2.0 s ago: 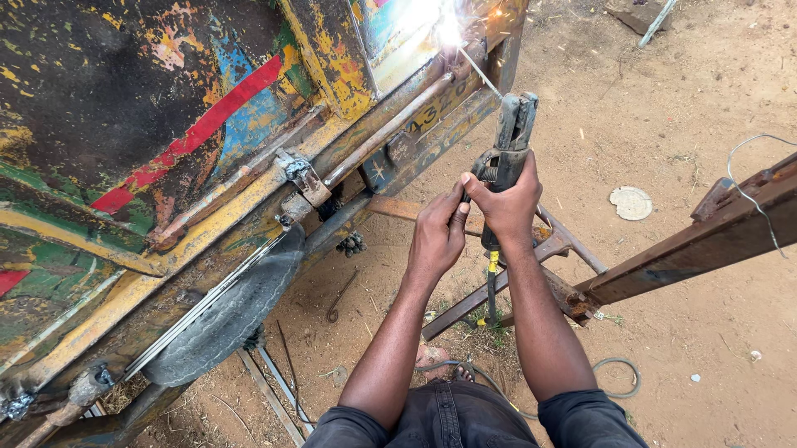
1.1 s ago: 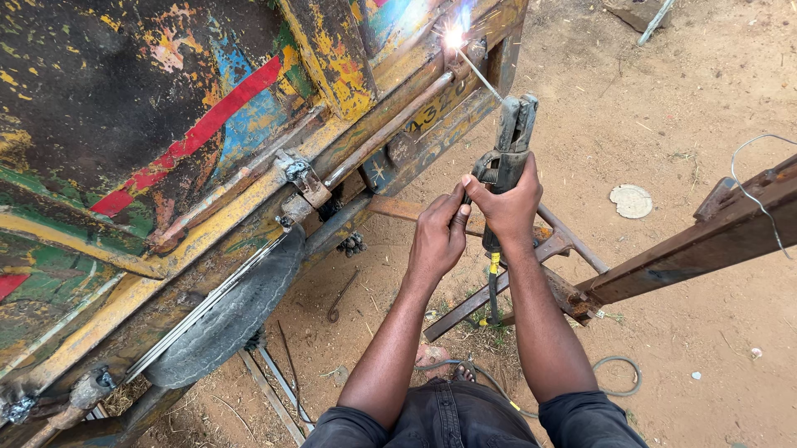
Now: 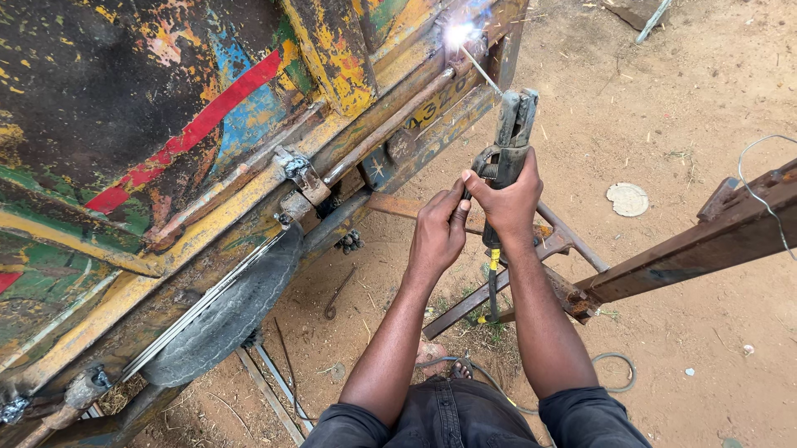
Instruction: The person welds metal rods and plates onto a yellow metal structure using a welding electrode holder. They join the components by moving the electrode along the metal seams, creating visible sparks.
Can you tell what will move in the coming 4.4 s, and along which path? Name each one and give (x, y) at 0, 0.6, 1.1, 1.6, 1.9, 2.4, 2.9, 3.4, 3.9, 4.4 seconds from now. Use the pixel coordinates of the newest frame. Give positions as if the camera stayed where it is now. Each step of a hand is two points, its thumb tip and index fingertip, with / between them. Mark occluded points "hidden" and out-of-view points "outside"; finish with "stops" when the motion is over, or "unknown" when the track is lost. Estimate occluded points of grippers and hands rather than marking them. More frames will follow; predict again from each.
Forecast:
welding electrode holder with rod: (511, 152) (510, 152) (515, 154) (530, 201) (518, 188) (520, 208) (522, 230) (473, 261) (450, 254) (449, 243)
left hand: (467, 203)/(463, 178) (466, 201)/(462, 178) (470, 203)/(465, 179) (477, 249)/(471, 214) (475, 223)/(467, 195) unknown
right hand: (466, 171)/(498, 155) (465, 171)/(498, 158) (471, 173)/(504, 154) (480, 213)/(523, 187) (477, 195)/(527, 159) unknown

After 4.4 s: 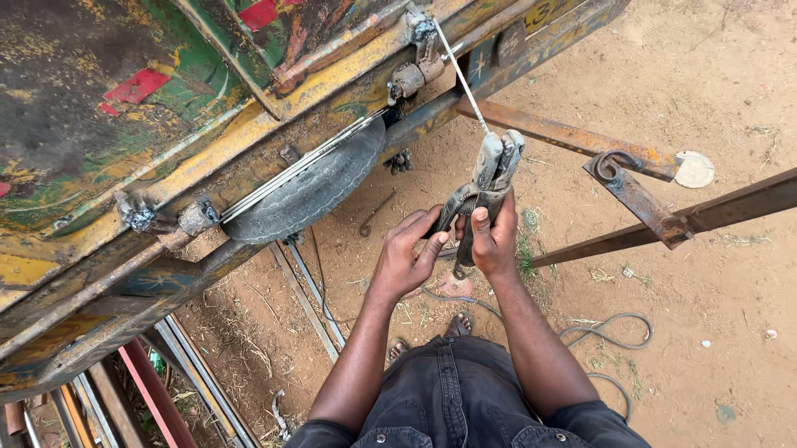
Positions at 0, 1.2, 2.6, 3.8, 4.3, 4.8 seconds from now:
right hand: (478, 212)/(480, 188) (479, 205)/(482, 190) (476, 201)/(478, 186) stops

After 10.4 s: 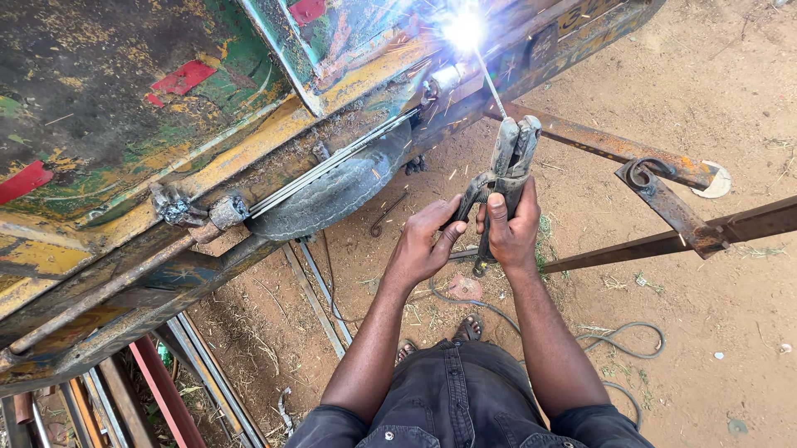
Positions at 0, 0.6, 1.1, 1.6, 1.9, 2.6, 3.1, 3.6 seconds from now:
welding electrode holder with rod: (508, 179) (504, 177) (507, 175) (505, 175) (506, 175) (504, 173) (521, 212) (456, 272)
left hand: (465, 225)/(459, 194) (464, 225)/(457, 194) (465, 222)/(459, 193) (465, 221)/(459, 192) (466, 222)/(461, 192) (464, 221)/(458, 192) (474, 250)/(472, 218) (438, 309)/(431, 281)
right hand: (494, 195)/(497, 179) (491, 193)/(495, 182) (493, 189)/(497, 181) (492, 190)/(496, 180) (493, 190)/(497, 180) (492, 191)/(497, 179) (507, 229)/(514, 198) (451, 294)/(455, 262)

